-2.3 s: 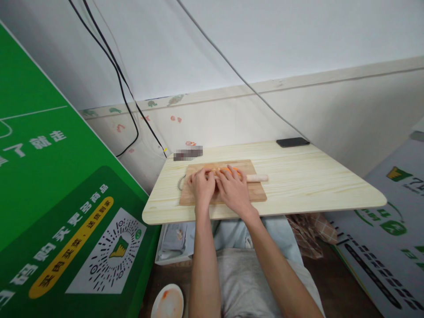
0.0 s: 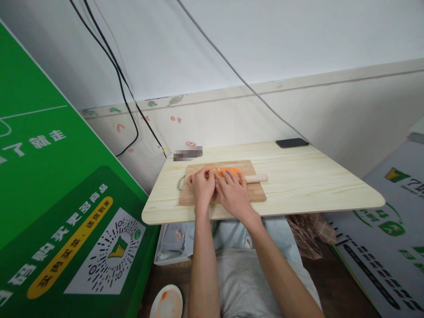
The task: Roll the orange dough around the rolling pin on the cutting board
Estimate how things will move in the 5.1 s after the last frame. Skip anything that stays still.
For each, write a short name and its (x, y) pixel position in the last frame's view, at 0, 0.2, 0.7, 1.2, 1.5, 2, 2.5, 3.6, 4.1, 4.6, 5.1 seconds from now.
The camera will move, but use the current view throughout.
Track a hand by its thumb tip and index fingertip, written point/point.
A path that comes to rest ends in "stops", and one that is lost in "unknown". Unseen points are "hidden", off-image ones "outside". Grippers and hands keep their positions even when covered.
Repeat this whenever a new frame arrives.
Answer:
wooden rolling pin: (237, 178) (235, 175) (236, 178) (237, 180) (234, 173) (236, 177) (236, 177) (232, 171) (235, 174) (234, 174) (233, 170)
right hand: (217, 183)/(215, 174) (216, 173)/(215, 173) (216, 181)/(214, 173) (215, 181)/(215, 173) (214, 167)/(215, 172) (215, 178)/(216, 171) (215, 177)/(217, 172) (214, 165)/(216, 168) (216, 172)/(218, 170) (216, 173)/(217, 168) (214, 165)/(216, 165)

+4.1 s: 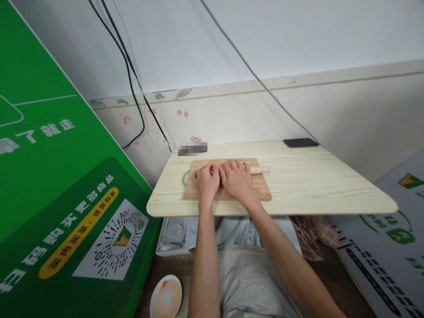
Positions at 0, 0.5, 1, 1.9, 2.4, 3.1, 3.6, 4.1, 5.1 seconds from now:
wooden rolling pin: (240, 171) (240, 171) (239, 167) (241, 173) (241, 171) (240, 169) (240, 167) (241, 168) (257, 169)
left hand: (215, 163)/(219, 168) (216, 164)/(219, 168) (216, 163)/(219, 168) (216, 163)/(219, 168) (216, 163)/(218, 168) (216, 163)/(218, 167) (215, 163)/(218, 167) (216, 164)/(219, 168) (228, 174)/(224, 165)
right hand: (221, 168)/(223, 166) (222, 169)/(223, 165) (220, 161)/(222, 161) (221, 171)/(222, 164) (221, 169)/(221, 165) (219, 167)/(221, 162) (219, 163)/(222, 166) (226, 171)/(222, 169) (254, 169)/(251, 163)

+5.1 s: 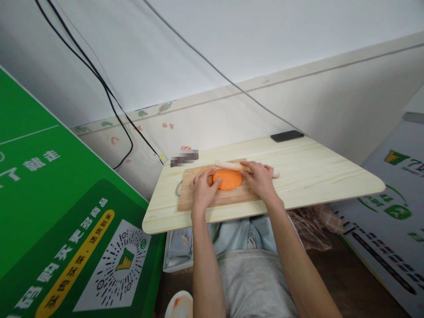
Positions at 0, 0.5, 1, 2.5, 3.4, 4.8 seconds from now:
orange dough: (227, 179) (228, 181) (228, 181) (230, 179) (232, 180) (238, 179)
left hand: (218, 178)/(214, 170) (224, 182)/(220, 170) (227, 191)/(220, 169) (227, 186)/(222, 173) (230, 188)/(224, 173) (242, 188)/(232, 166)
right hand: (243, 170)/(239, 164) (243, 169)/(239, 164) (242, 169)/(240, 164) (243, 172)/(239, 164) (244, 170)/(238, 162) (249, 163)/(246, 153)

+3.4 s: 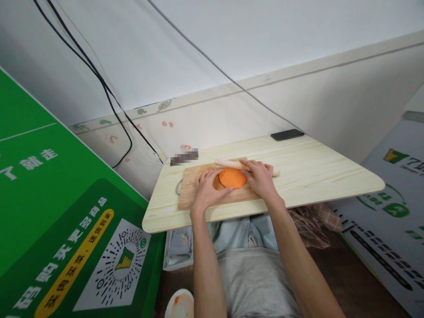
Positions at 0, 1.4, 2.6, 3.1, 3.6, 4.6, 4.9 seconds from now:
wooden rolling pin: (246, 167) (250, 160) (236, 178) (233, 173) stops
left hand: (230, 187)/(224, 172) (243, 187)/(233, 165) (210, 166)/(209, 166) (209, 167)/(209, 167) (210, 168)/(210, 167) (212, 168)/(213, 169) (213, 169)/(215, 169)
right hand: (245, 169)/(239, 161) (249, 161)/(246, 151) (227, 176)/(224, 175) (224, 165)/(225, 166) (223, 163)/(224, 161) (218, 169)/(220, 168) (220, 173)/(223, 171)

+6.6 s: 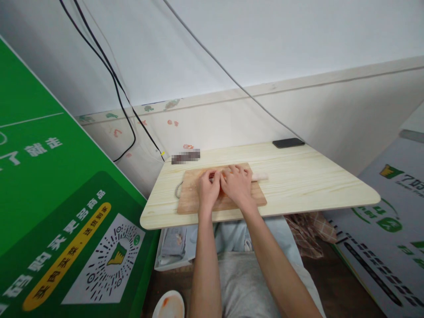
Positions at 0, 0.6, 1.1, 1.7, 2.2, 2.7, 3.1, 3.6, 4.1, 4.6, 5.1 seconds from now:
wooden rolling pin: (237, 177) (236, 176) (236, 175) (238, 177) (237, 176) (238, 176) (239, 179) (238, 177) (240, 182) (240, 183) (240, 191)
right hand: (221, 172)/(222, 174) (221, 170)/(223, 173) (222, 169)/(223, 173) (222, 172)/(223, 176) (222, 172)/(223, 174) (222, 170)/(223, 173) (223, 176)/(223, 172) (223, 174)/(223, 174) (223, 184)/(221, 175) (244, 184)/(230, 178) (250, 189)/(240, 193)

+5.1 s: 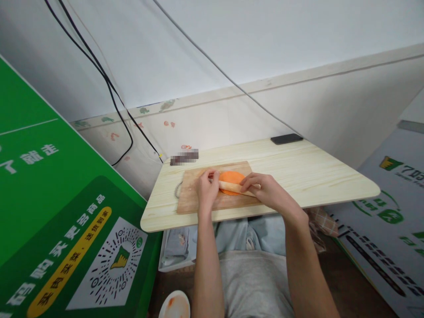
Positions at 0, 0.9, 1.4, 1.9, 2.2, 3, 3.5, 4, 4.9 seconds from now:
left hand: (216, 171)/(219, 172) (214, 172)/(218, 171) (213, 178)/(218, 171) (212, 179)/(218, 173) (212, 179)/(218, 174) (213, 174)/(217, 172) (214, 172)/(216, 171) (212, 170)/(214, 171) (211, 169)/(214, 171)
right hand: (249, 186)/(240, 192) (249, 172)/(243, 172) (245, 176)/(241, 176) (242, 187)/(240, 185) (245, 191)/(241, 188) (244, 182)/(240, 183) (245, 185)/(240, 179) (246, 185)/(238, 179) (248, 187)/(238, 180)

